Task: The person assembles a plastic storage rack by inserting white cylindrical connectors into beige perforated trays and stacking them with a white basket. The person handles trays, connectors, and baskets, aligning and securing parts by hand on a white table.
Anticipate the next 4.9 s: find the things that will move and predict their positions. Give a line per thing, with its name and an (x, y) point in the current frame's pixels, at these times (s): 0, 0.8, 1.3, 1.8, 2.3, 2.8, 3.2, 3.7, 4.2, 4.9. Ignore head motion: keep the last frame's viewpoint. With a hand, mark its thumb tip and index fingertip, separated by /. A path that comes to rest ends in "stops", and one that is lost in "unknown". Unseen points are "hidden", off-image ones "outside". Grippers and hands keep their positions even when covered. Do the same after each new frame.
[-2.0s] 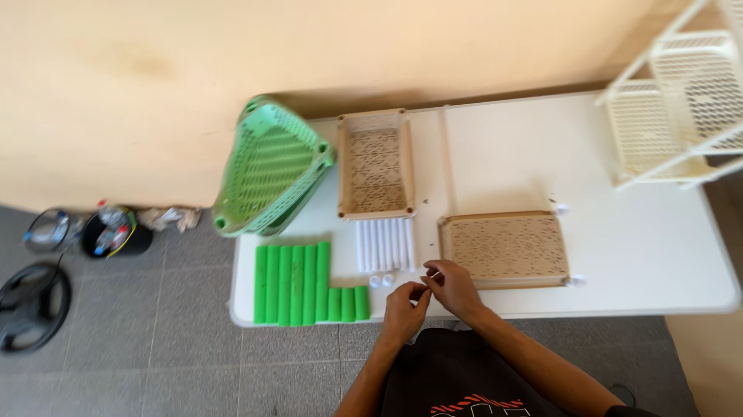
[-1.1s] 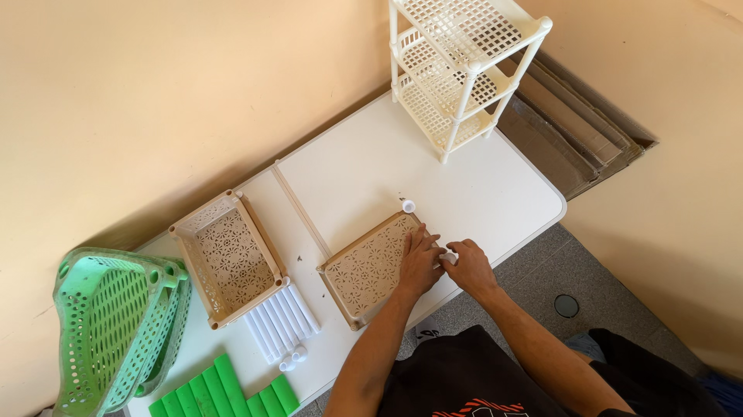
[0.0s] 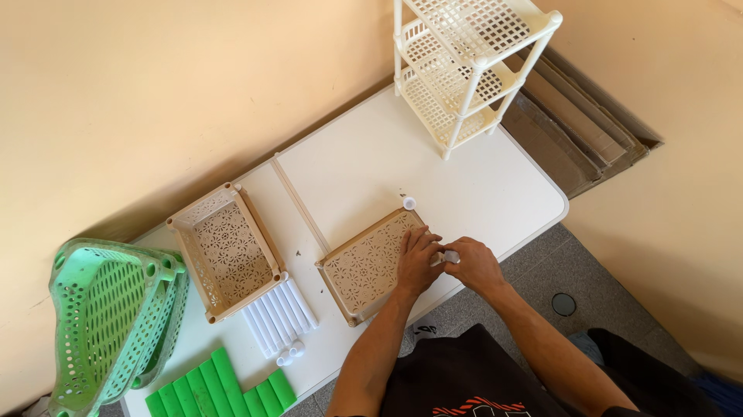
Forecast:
white plastic connector cap: (450, 256) (325, 314) (320, 338) (316, 333) (305, 337) stops
white plastic connector cap: (409, 203) (409, 203) (409, 203) (409, 203) (409, 203) (407, 202) (404, 202) (403, 197) (347, 242) (310, 335)
left hand: (448, 262)/(444, 251) (327, 322)/(319, 309) (282, 358)/(279, 352) (288, 355)/(286, 348) (375, 262)/(374, 254) (411, 213)/(400, 197) (406, 208)/(406, 202) (406, 207)/(402, 197) (352, 248)/(345, 236) (318, 337)/(311, 328)
right hand: (447, 265)/(446, 250) (334, 320)/(326, 304) (322, 342)/(320, 332) (319, 339)/(315, 323) (391, 255)/(397, 239) (407, 206)/(416, 193) (404, 205)/(412, 205) (401, 206)/(403, 195) (362, 248)/(351, 234) (325, 334)/(318, 324)

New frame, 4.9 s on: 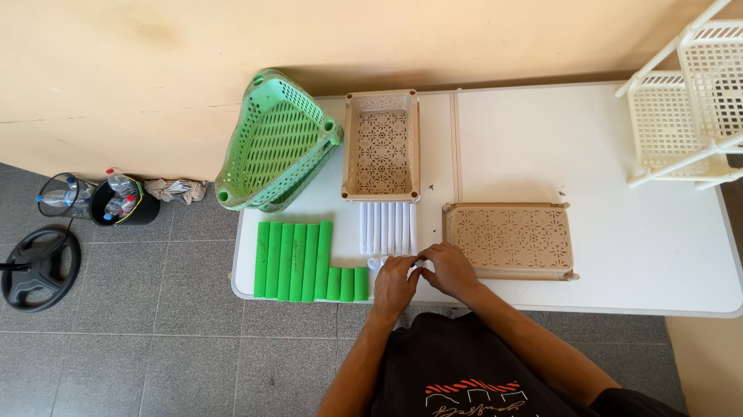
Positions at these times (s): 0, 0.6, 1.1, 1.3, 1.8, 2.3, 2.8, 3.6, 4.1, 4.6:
beige perforated tray: (509, 240) (509, 240) (501, 232) (500, 232) (528, 199) (548, 198) (534, 198) (449, 182) (383, 142) (381, 140)
left hand: (420, 269)/(417, 258) (414, 269)/(411, 263) (452, 237)/(443, 226) (456, 235)/(442, 227) (463, 209)/(458, 201) (411, 192)/(432, 199) (426, 214)/(431, 210) (395, 239)/(398, 240) (390, 204)/(395, 205) (381, 197)/(388, 198)
right hand: (423, 271)/(421, 259) (418, 272)/(415, 260) (537, 237)/(550, 228) (549, 238)/(570, 231) (598, 205)/(595, 208) (692, 202)/(630, 186) (641, 202)/(621, 186) (511, 131)/(508, 117) (397, 91)/(386, 82) (392, 98)/(388, 84)

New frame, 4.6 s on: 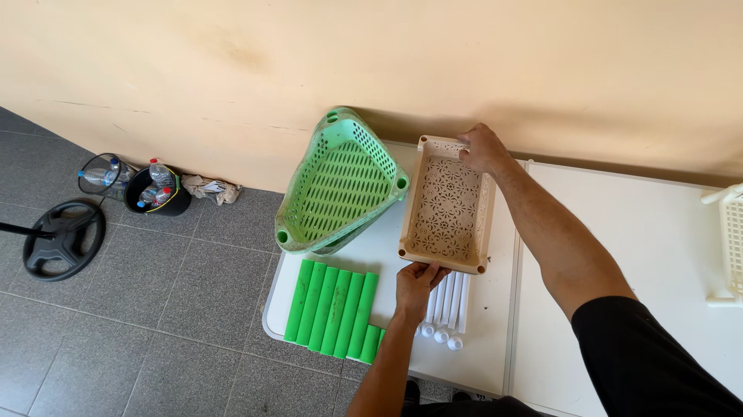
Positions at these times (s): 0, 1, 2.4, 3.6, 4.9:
cream tiered plastic rack: (730, 243) (730, 243) (730, 243) outside (606, 262)
left hand: (434, 262)/(440, 263) (464, 316)/(465, 309) (578, 334)/(573, 329) outside (519, 258)/(517, 226)
right hand: (461, 155)/(460, 138) (497, 245)/(500, 226) (613, 363)/(618, 351) outside outside

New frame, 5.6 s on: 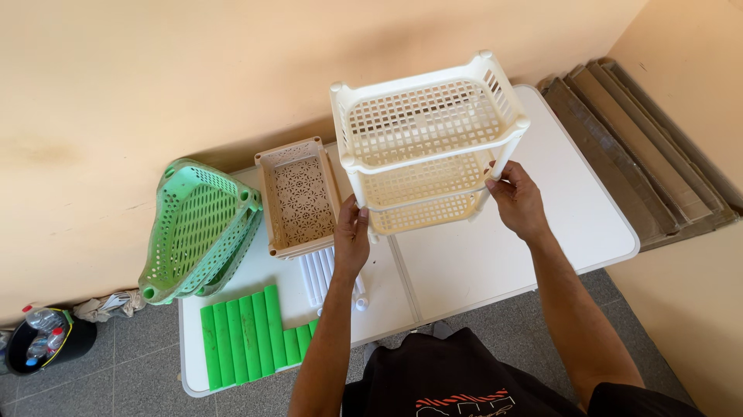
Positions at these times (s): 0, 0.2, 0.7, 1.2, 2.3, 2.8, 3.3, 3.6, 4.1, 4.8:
cream tiered plastic rack: (426, 188) (422, 188) (421, 186) (424, 184) (406, 189) (424, 188) stops
white lattice basket: (425, 118) (420, 124) (420, 129) (426, 127) (406, 139) stops
left hand: (365, 211)/(362, 193) (363, 214)/(361, 197) (366, 213)/(365, 199) (370, 213)/(366, 197) (360, 223)/(356, 209) (346, 205)/(330, 188) (353, 198)/(350, 185) (358, 201)/(349, 188) (364, 192)/(348, 180) (451, 211)/(447, 197)
right hand: (490, 181)/(489, 167) (483, 184)/(482, 173) (480, 185)/(480, 175) (486, 186)/(485, 175) (469, 186)/(467, 176) (490, 160)/(503, 129) (449, 158)/(453, 141) (347, 205)/(337, 190) (349, 202)/(337, 184) (485, 163)/(481, 141)

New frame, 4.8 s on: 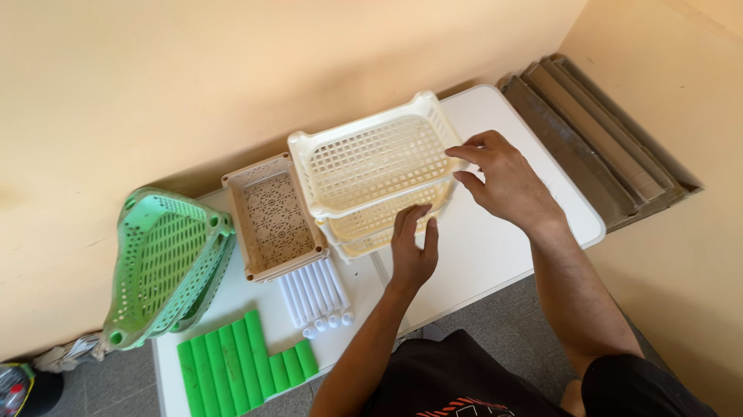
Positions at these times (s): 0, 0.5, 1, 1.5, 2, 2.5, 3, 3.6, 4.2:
white lattice basket: (375, 161) (375, 161) (380, 168) (377, 168) (374, 168) (389, 162) (396, 153) (386, 166) (385, 180)
left hand: (432, 225)/(426, 210) (464, 182)/(476, 172) (472, 181)/(481, 179) (464, 178)/(471, 164) (370, 246)/(375, 238) (303, 162)/(304, 143) (307, 154)/(310, 148) (270, 152)/(269, 139) (439, 116)/(431, 109)
right hand: (459, 176)/(452, 154) (467, 183)/(456, 165) (468, 180)/(459, 165) (470, 178)/(456, 158) (424, 155)/(422, 134) (289, 148)/(301, 143) (288, 148)/(307, 140) (391, 73)/(384, 68) (436, 132)/(433, 126)

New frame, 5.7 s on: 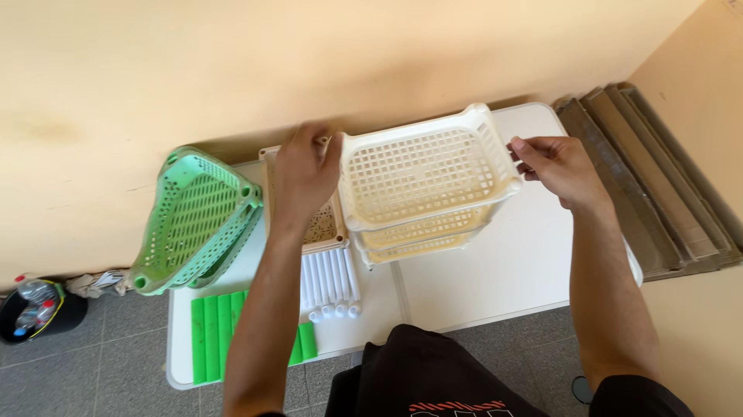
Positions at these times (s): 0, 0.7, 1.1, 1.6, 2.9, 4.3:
white lattice basket: (427, 174) (424, 162) (422, 180) (387, 184) (400, 163) (409, 165)
left hand: (338, 136)/(329, 132) (322, 198)/(330, 187) (311, 225)/(312, 207) (292, 205)/(291, 187) (291, 229)/(282, 212) (302, 221)/(296, 206)
right hand: (517, 143)/(512, 147) (538, 163)/(534, 159) (536, 203)/(536, 188) (484, 252)/(492, 230) (507, 182)/(516, 168) (512, 178)/(517, 166)

